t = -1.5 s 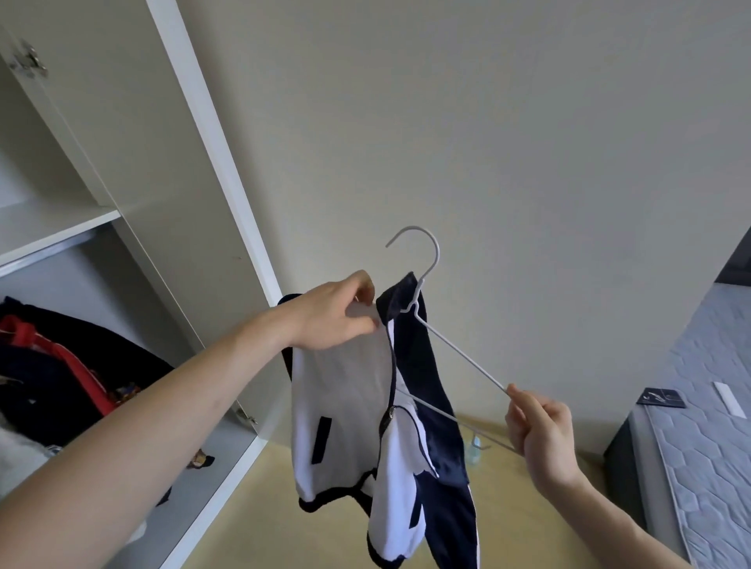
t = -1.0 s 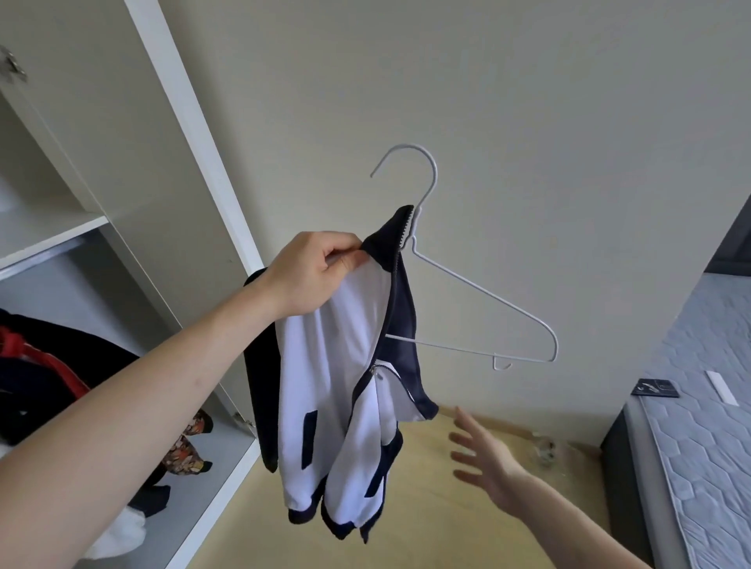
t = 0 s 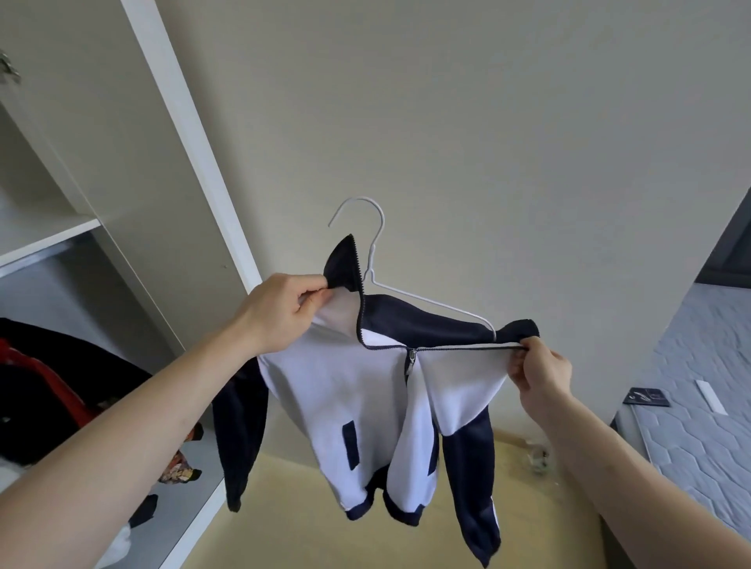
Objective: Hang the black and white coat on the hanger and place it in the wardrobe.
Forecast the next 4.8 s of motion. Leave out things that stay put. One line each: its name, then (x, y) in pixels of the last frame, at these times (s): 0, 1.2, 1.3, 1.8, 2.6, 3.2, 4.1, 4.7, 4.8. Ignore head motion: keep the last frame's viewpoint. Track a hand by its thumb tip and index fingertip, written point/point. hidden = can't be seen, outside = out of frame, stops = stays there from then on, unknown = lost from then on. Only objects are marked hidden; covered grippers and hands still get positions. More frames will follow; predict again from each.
black and white zip jacket: (387, 399) (394, 384) (394, 386) (472, 408) outside outside outside outside outside
white wire hanger: (371, 277) (380, 271) (383, 267) (476, 302) outside outside (723, 471) stops
left hand: (326, 290)/(303, 304) (346, 299)/(330, 322) (349, 296)/(333, 322) (441, 323)/(419, 344) outside outside (726, 487)/(725, 483) (737, 540)/(732, 534) (736, 541)/(729, 537)
right hand: (522, 353)/(534, 356) (438, 324)/(447, 282) (457, 335)/(472, 296) (544, 420)/(566, 391) outside outside outside outside outside

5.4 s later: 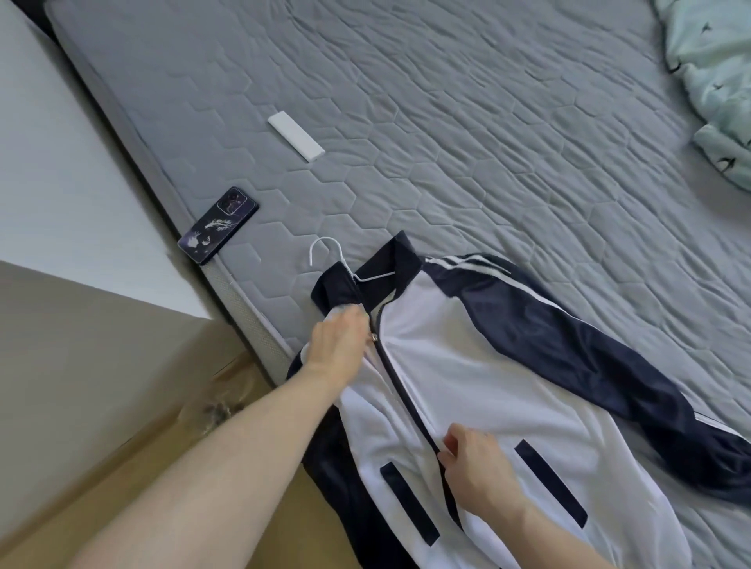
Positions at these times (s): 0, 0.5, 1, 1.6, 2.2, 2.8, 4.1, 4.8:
black and white zip jacket: (469, 399) (462, 412) hidden hidden hidden hidden hidden hidden
white wire hanger: (354, 277) (354, 290) (509, 489) hidden hidden hidden hidden hidden
left hand: (360, 328)/(362, 330) (335, 345)/(326, 359) outside unknown
right hand: (449, 448)/(455, 456) (447, 464)/(452, 453) (665, 463)/(720, 279) unknown

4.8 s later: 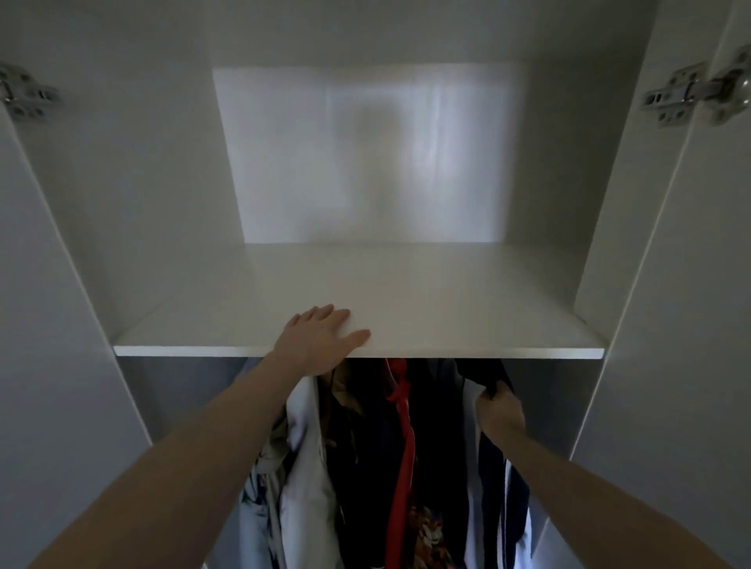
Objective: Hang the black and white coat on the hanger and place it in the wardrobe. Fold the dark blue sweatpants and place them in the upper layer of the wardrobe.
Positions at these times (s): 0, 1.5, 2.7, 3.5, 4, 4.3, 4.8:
black and white zip jacket: (493, 469) (466, 489) hidden hidden hidden hidden hidden
right hand: (490, 395)/(487, 394) (464, 461)/(475, 434) unknown

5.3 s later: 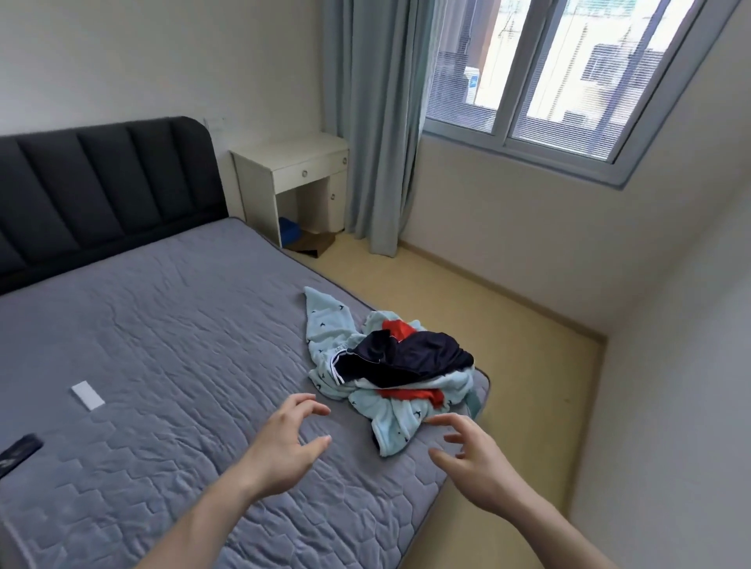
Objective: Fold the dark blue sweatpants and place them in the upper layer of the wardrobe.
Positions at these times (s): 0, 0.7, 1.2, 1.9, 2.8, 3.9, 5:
dark blue sweatpants with white stripes: (404, 358) (404, 358) (413, 357) (392, 337) (254, 482) (290, 548) (293, 553)
left hand: (331, 433)/(331, 410) (346, 379)/(337, 365) (354, 395)/(346, 382) (375, 377)/(366, 361) (198, 440)/(220, 444) outside outside
right hand: (428, 445)/(426, 419) (430, 366)/(420, 357) (411, 380)/(406, 374) (394, 265)/(391, 266) (300, 444)/(289, 405) (318, 485)/(302, 483) (335, 475)/(332, 481)

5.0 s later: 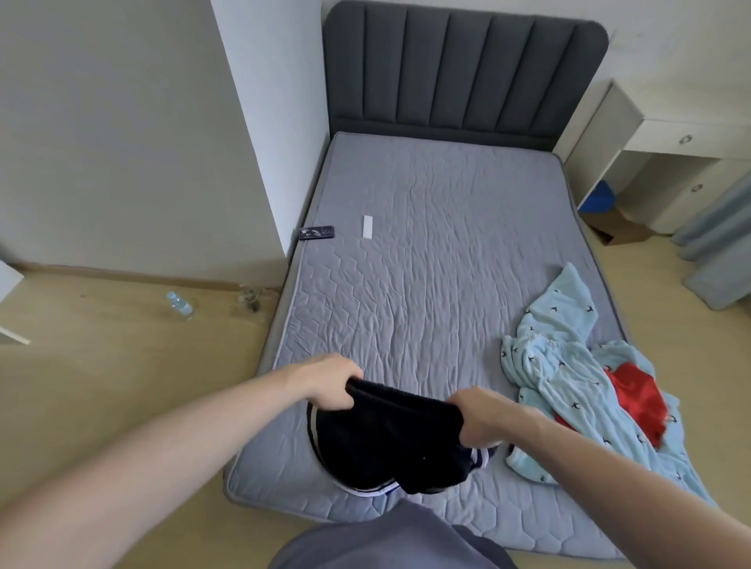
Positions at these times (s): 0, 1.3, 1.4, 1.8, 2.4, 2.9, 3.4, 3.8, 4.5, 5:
dark blue sweatpants with white stripes: (393, 436) (410, 269) (407, 297) (398, 375) (405, 384) (426, 368) (421, 376) (421, 373) (439, 370) (437, 358)
left hand: (343, 398)/(342, 397) (347, 277)/(364, 279) (344, 327)/(360, 330) (350, 450)/(359, 438) (386, 452)/(394, 445) (435, 467)/(435, 471) (387, 386)/(389, 378) (390, 335)/(376, 337) (468, 340)/(470, 323) (399, 359)/(380, 332)
right hand: (467, 429)/(460, 430) (463, 283)/(441, 276) (453, 328)/(434, 322) (440, 449)/(419, 442) (448, 475)/(435, 466) (481, 444)/(465, 440) (429, 408)/(431, 401) (424, 406)/(427, 410) (454, 418)/(451, 424) (450, 356)/(455, 346)

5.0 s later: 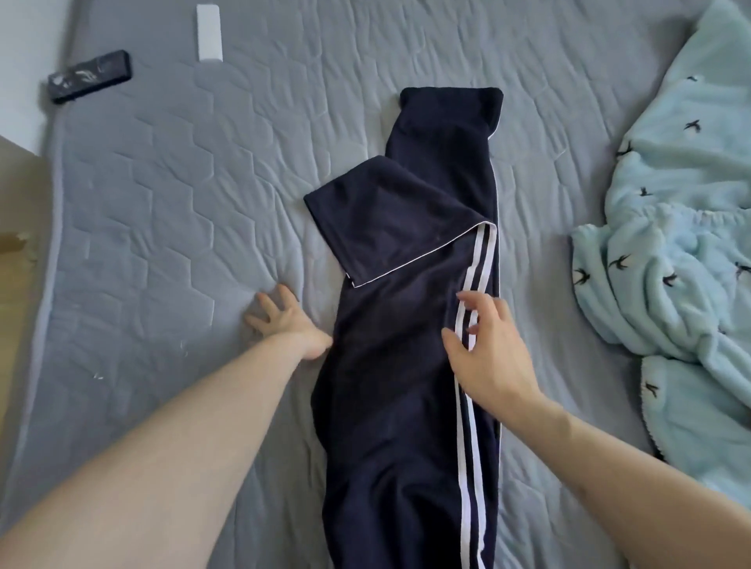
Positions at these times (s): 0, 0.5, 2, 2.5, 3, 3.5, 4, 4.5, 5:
dark blue sweatpants with white stripes: (411, 340) (405, 301) (423, 374) (420, 370) (424, 435) (431, 365) (423, 332) (430, 360) outside
left hand: (329, 341)/(273, 287) (317, 324)/(257, 283) (326, 429)/(286, 390) outside outside (340, 384)/(338, 369) (373, 454)/(332, 438) (373, 478)/(358, 480) outside
right hand: (445, 329)/(458, 296) (384, 239)/(383, 239) (456, 488)/(482, 480) outside outside (542, 413)/(517, 414) (461, 448)/(516, 427) (485, 499)/(487, 491) outside

